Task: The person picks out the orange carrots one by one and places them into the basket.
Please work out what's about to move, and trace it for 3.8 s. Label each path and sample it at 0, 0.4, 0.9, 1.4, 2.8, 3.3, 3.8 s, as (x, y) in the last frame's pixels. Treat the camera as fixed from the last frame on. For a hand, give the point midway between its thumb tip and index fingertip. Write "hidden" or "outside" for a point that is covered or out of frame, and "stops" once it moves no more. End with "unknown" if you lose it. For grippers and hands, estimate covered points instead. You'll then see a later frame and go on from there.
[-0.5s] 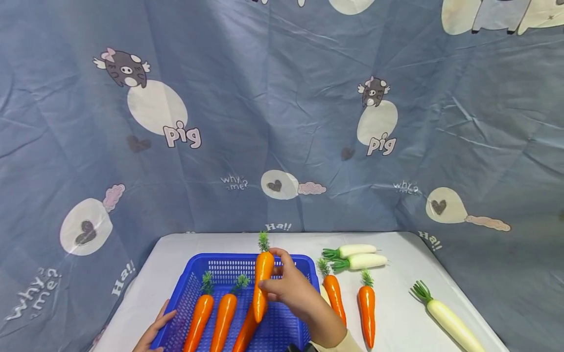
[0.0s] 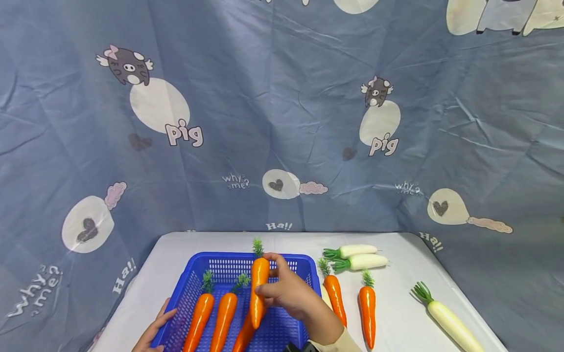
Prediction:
light orange carrot: (258, 289) (246, 306) (242, 322) stops
right hand: (253, 272) (252, 279) (253, 277) (253, 275) (269, 279) (278, 279) (290, 280)

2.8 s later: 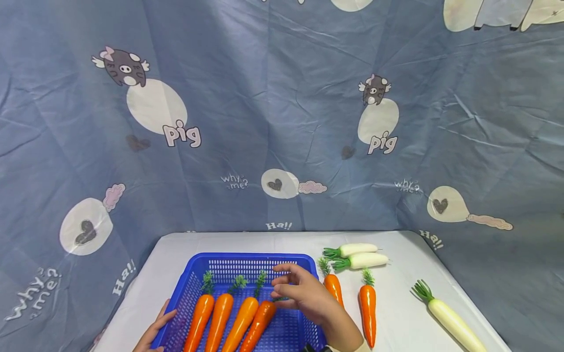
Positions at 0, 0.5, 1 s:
right hand: (269, 279) (277, 279) (290, 280)

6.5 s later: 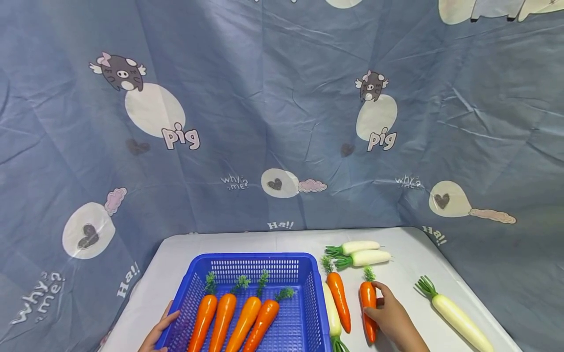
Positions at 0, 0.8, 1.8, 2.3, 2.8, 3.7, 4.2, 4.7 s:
orange carrot: (368, 309) (365, 302) (349, 299) (338, 299) (330, 298) (312, 300) (301, 300) (293, 300)
right hand: (361, 298) (360, 291) (343, 285) (332, 283) (324, 282) (308, 282) (296, 283) (292, 285)

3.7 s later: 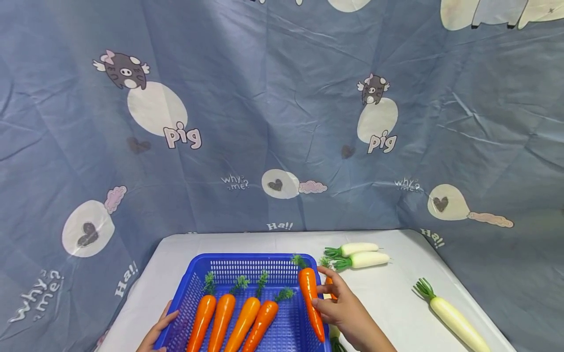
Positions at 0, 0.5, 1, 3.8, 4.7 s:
orange carrot: (311, 301) (301, 300) (292, 301) (293, 323) (293, 323)
right hand: (308, 283) (296, 283) (292, 286) (327, 284) (336, 285)

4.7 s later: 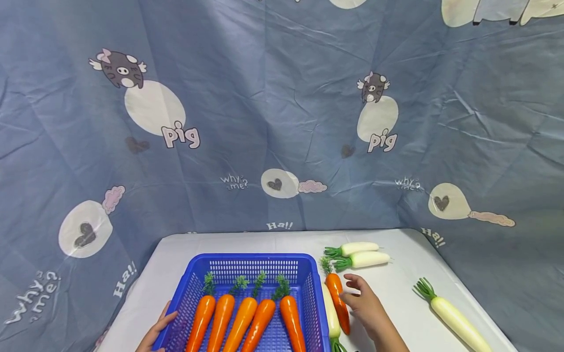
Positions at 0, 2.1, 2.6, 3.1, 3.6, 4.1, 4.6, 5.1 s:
orange carrot: (337, 299) (339, 298) (342, 296) (342, 292) (339, 289) (335, 288) (324, 288) (316, 288)
right hand: (336, 285) (336, 291) (339, 289) (338, 286) (335, 283) (330, 281) (322, 280) (314, 280)

